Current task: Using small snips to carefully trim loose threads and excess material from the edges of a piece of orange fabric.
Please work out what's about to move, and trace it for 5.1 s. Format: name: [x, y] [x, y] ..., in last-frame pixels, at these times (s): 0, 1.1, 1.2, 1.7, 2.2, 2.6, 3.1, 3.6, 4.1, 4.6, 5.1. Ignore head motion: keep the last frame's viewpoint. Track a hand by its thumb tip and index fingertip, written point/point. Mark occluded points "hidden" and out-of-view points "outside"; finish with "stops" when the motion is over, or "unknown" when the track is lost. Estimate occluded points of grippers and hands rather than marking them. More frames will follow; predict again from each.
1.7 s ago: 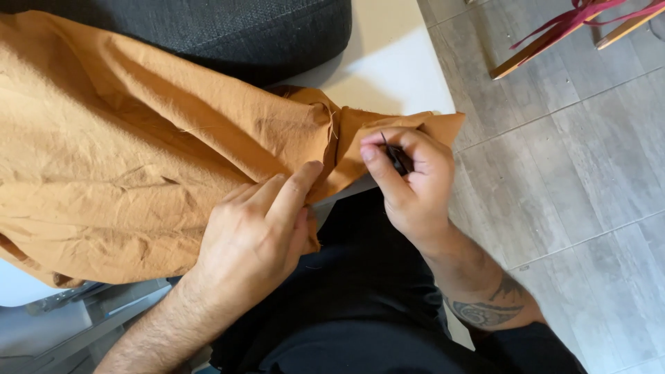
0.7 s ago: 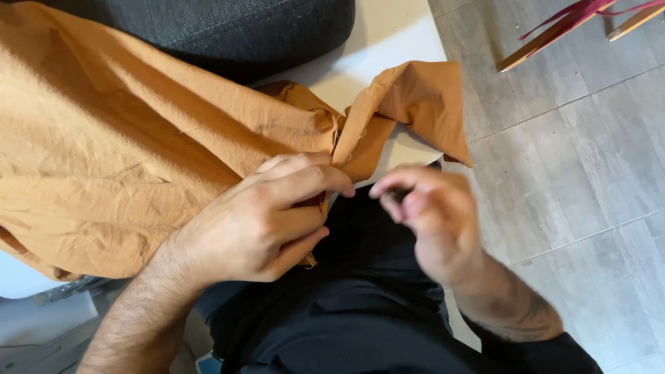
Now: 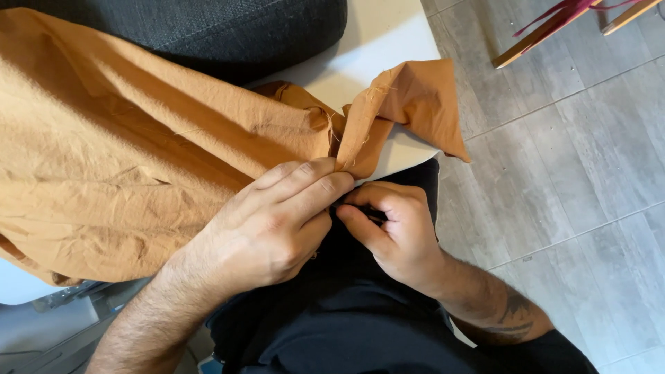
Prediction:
orange fabric: [168, 145] [177, 147] [179, 149] [172, 148] [151, 150] [139, 151] [145, 152] [159, 158] [165, 155] [169, 157] [173, 156]
small black thread snips: [366, 211] [365, 207] [364, 210] [408, 172] [432, 113] [432, 104] [394, 95] [355, 208] [356, 206] [355, 206] [360, 198]
left hand: [328, 213]/[337, 196] [326, 217]/[303, 231] [329, 219]/[304, 232] [329, 221]/[315, 232] [278, 199]/[266, 214] [295, 179]/[283, 205] [311, 218]/[287, 224] [319, 208]/[303, 216] [321, 203]/[311, 214] [318, 209]/[298, 223] [325, 223]/[292, 234]
right hand: [338, 206]/[346, 213] [341, 206]/[348, 208] [339, 207]/[347, 209] [368, 194]/[391, 174] [390, 118]/[414, 119] [381, 104]/[409, 113] [359, 101]/[371, 111] [339, 207]/[339, 202] [334, 206]/[342, 203] [335, 206]/[342, 202] [341, 196]/[347, 192]

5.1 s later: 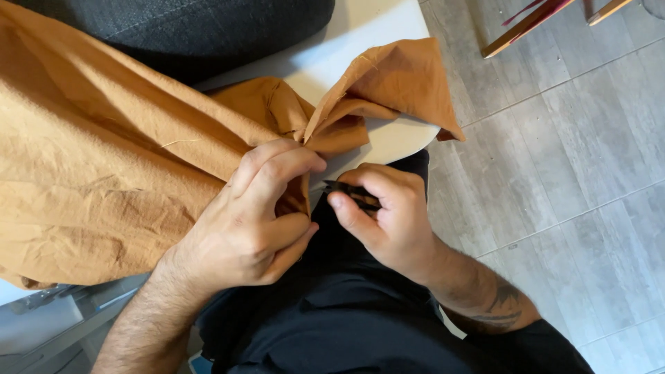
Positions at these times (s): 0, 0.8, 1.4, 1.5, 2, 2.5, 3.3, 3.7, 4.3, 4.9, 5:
orange fabric: [151, 151] [164, 153] [117, 152] [105, 152] [98, 149] [104, 148] [132, 153] [138, 153] [144, 151] [141, 151] [135, 150]
small black thread snips: [353, 193] [352, 192] [394, 120] [388, 127] [365, 88] [347, 185] [344, 190] [345, 188] [344, 188] [368, 172] [371, 164]
left hand: [317, 220]/[282, 232] [318, 226]/[279, 236] [273, 210]/[248, 228] [278, 202]/[251, 213] [311, 205]/[284, 201] [305, 214]/[267, 217] [307, 188]/[301, 202] [320, 198]/[288, 208] [323, 206]/[292, 207] [325, 219]/[279, 225] [325, 223]/[280, 227]
right hand: [334, 191]/[339, 187] [329, 188]/[336, 191] [357, 119]/[377, 129] [351, 125]/[370, 134] [323, 93]/[346, 102] [344, 180]/[328, 179] [320, 186]/[331, 185] [324, 185]/[335, 183] [324, 185]/[334, 184] [341, 172]/[351, 170] [333, 173]/[358, 167]

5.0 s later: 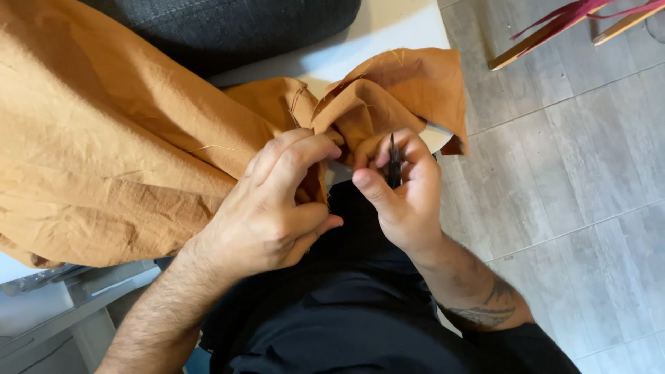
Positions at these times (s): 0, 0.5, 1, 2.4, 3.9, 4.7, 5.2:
orange fabric: [168, 135] [127, 136] [122, 138] [147, 141] [157, 141] [154, 140] [143, 141]
small black thread snips: [394, 164] [391, 122] [409, 100] [354, 184] [349, 191] [367, 160] [380, 120]
left hand: [346, 219]/[300, 220] [317, 197]/[282, 210] [323, 175]/[298, 194] [327, 191]/[307, 194] [328, 197]/[305, 200] [340, 221]/[301, 223] [311, 205]/[283, 224]
right hand: [358, 171]/[380, 166] [343, 128]/[373, 130] [369, 103]/[388, 112] [336, 179]/[343, 185] [331, 189]/[338, 187] [325, 174]/[357, 167] [347, 116]/[367, 134]

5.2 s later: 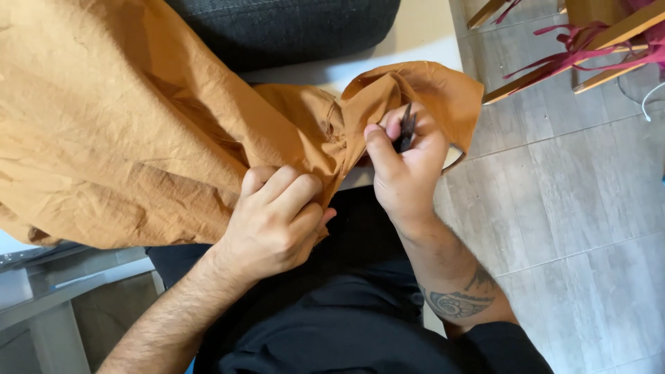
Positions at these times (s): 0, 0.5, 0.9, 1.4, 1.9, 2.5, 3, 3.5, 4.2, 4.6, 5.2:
orange fabric: [179, 125] [163, 135] [166, 129] [193, 132] [208, 132] [205, 134] [181, 125] [156, 128] [152, 120] [160, 121] [177, 129]
small black thread snips: [404, 131] [404, 122] [385, 121] [366, 204] [362, 211] [370, 209] [390, 165] [442, 83] [436, 35] [403, 156] [374, 190]
left hand: [332, 204]/[302, 221] [335, 183]/[318, 190] [344, 200]/[346, 182] [347, 201]/[321, 200] [333, 194]/[325, 205] [346, 213]/[322, 206] [353, 206]/[339, 202] [314, 194]/[293, 208] [346, 186]/[332, 176] [350, 193]/[318, 189] [339, 184]/[336, 184]
right hand: [373, 125]/[391, 143] [373, 117]/[394, 133] [350, 128]/[371, 140] [357, 205]/[354, 196] [349, 212]/[352, 201] [355, 204]/[361, 205] [349, 183]/[379, 168] [387, 88]/[418, 64] [400, 43]/[413, 38] [413, 145]/[391, 143] [358, 185]/[359, 186]

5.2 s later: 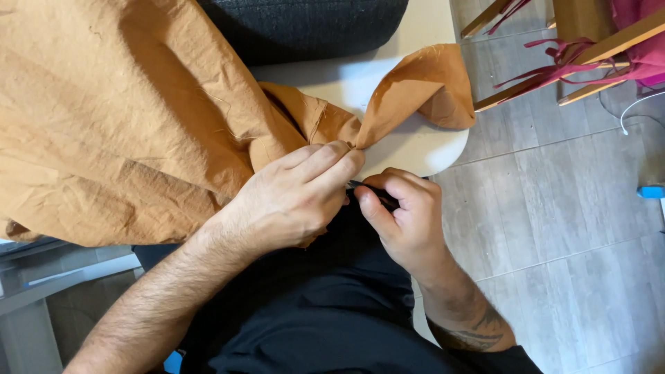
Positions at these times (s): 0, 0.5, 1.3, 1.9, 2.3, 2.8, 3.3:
orange fabric: [179, 123] [177, 126] [181, 127] [181, 123] [160, 121] stops
small black thread snips: [375, 193] [378, 193] [373, 192] [408, 172] [421, 113] [456, 101] [432, 110]
left hand: [341, 186]/[338, 186] [338, 189]/[332, 193] [332, 194]/[332, 192] [353, 194]/[339, 190] [296, 172]/[283, 193] [339, 158]/[319, 172] [353, 191]/[317, 187]
right hand: [359, 188]/[360, 188] [360, 183]/[364, 192] [358, 188]/[360, 188] [372, 180]/[395, 174] [371, 105]/[407, 117] [401, 98]/[436, 108] [408, 114]/[402, 126]

